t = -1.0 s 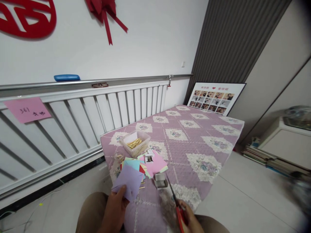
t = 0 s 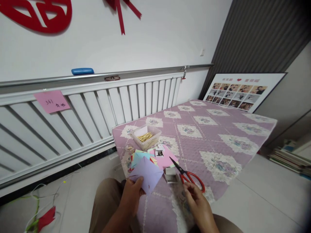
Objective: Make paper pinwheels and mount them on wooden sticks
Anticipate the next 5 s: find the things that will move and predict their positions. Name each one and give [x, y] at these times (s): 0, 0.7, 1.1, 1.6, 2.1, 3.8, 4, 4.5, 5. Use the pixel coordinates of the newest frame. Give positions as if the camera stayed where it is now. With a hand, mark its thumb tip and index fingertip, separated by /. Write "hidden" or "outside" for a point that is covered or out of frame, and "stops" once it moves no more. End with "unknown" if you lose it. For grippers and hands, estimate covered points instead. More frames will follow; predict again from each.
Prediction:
purple pinwheel paper: [147, 174] [152, 173] [150, 179] [151, 181] [151, 181] [153, 181] [154, 181] [158, 187] [161, 177]
left hand: [145, 176]/[145, 176] [150, 175]/[151, 175] [146, 179]/[147, 174] [151, 181]/[150, 179] [151, 180]/[151, 181] [154, 185]/[153, 188] [153, 185]/[151, 188] [152, 190]/[153, 191] [155, 184]/[156, 182]
right hand: [185, 187]/[183, 184] [165, 188]/[159, 182] [162, 192]/[157, 190] [162, 197]/[157, 198] [159, 193]/[158, 198] [162, 192]/[164, 195] [174, 186]/[178, 179] [156, 187]/[154, 182] [161, 178]/[160, 179]

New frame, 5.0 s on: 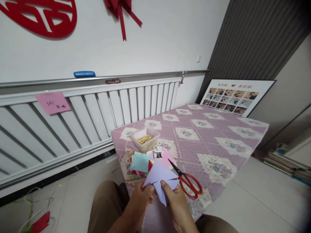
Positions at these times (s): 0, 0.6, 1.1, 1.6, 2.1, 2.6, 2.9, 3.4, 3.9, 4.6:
purple pinwheel paper: [160, 178] [159, 178] [155, 175] [155, 176] [158, 178] [160, 180] [160, 180] [159, 179] [160, 178] [165, 190]
left hand: [155, 184]/[156, 183] [160, 182]/[163, 183] [154, 176]/[155, 176] [155, 178]/[156, 173] [158, 182]/[158, 186] [160, 185]/[160, 184] [161, 186]/[160, 186] [160, 186]/[159, 187] [156, 182]/[157, 189] [156, 192]/[152, 193]
right hand: [161, 179]/[159, 179] [160, 179]/[158, 176] [170, 181]/[169, 177] [163, 196]/[157, 187] [164, 192]/[162, 196] [164, 189]/[164, 198] [164, 189]/[165, 200] [163, 187]/[164, 198] [174, 186]/[178, 178] [160, 190]/[157, 188]

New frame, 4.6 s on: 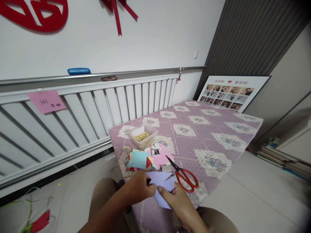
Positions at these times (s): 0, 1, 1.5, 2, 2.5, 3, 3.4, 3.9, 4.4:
purple pinwheel paper: [162, 185] [162, 179] [156, 176] [155, 177] [157, 176] [161, 177] [160, 178] [158, 177] [156, 176]
left hand: [153, 187]/[149, 188] [160, 179]/[161, 178] [154, 172]/[154, 172] [153, 172]/[154, 172] [156, 176]/[155, 179] [159, 180]/[159, 178] [160, 180]/[159, 181] [157, 178]/[156, 184] [151, 175]/[149, 180]
right hand: [157, 185]/[154, 183] [160, 178]/[158, 172] [165, 181]/[164, 178] [161, 193]/[154, 183] [161, 187]/[158, 190] [162, 184]/[162, 192] [163, 184]/[163, 193] [162, 186]/[162, 190] [176, 179]/[177, 177]

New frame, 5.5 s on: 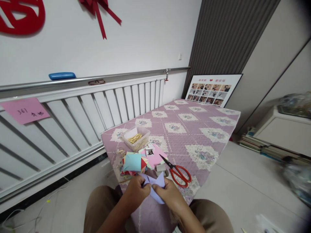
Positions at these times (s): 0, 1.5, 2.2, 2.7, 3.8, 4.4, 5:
purple pinwheel paper: [155, 186] [155, 191] [155, 189] [153, 185] [153, 183] [154, 184] [144, 186]
left hand: [149, 185]/[145, 188] [151, 190]/[152, 192] [150, 188]/[151, 189] [148, 186]/[148, 188] [150, 185]/[150, 188] [152, 186]/[154, 188] [143, 186]/[144, 188]
right hand: [152, 185]/[150, 184] [162, 190]/[163, 198] [157, 187]/[161, 195] [154, 182]/[158, 189] [155, 180]/[161, 161] [156, 183]/[160, 164] [164, 169]/[163, 165]

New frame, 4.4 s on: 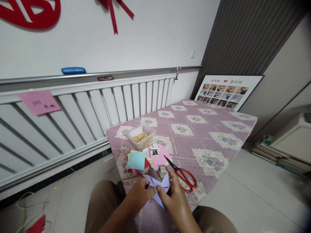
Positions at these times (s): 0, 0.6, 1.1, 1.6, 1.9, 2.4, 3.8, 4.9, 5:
purple pinwheel paper: [158, 186] [147, 186] [147, 184] [148, 185] [148, 186] [148, 187] stops
small empty cardboard box: [164, 170] [164, 170] [164, 170] [165, 171] [164, 167] [171, 159] hidden [164, 148] [164, 148]
left hand: [156, 188]/[158, 190] [146, 185]/[146, 188] [144, 184]/[143, 187] [146, 184]/[145, 188] [145, 185]/[145, 188] [145, 186]/[146, 190] [146, 187]/[148, 188] [146, 187]/[146, 191] [146, 188]/[146, 191]
right hand: [160, 185]/[165, 166] [169, 171]/[168, 167] [171, 159]/[170, 161] [169, 169]/[167, 166] [170, 168]/[166, 168] [175, 160]/[174, 163] [157, 148]/[159, 147] stops

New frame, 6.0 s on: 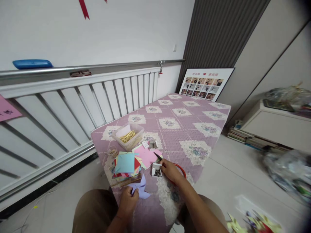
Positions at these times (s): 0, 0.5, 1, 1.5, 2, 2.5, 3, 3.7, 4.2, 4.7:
purple pinwheel paper: [139, 188] [140, 188] [140, 187] [140, 187] [138, 188] [137, 188] [140, 194] [145, 193] [147, 195] [147, 192]
left hand: [136, 189]/[135, 194] [136, 189]/[137, 192] [136, 189]/[138, 189] [137, 189]/[138, 190] [136, 188]/[136, 191] [134, 189]/[134, 193] [138, 194]/[139, 194] [141, 194]/[144, 195] [145, 197]/[147, 199] [146, 197]/[148, 201]
right hand: [163, 167]/[160, 167] [159, 172]/[158, 175] [153, 168]/[155, 170] [152, 168]/[154, 167] [159, 175]/[158, 179] [163, 189]/[161, 193] [157, 187]/[157, 191] [154, 203]/[157, 207] [154, 203]/[152, 207] [153, 201]/[150, 207]

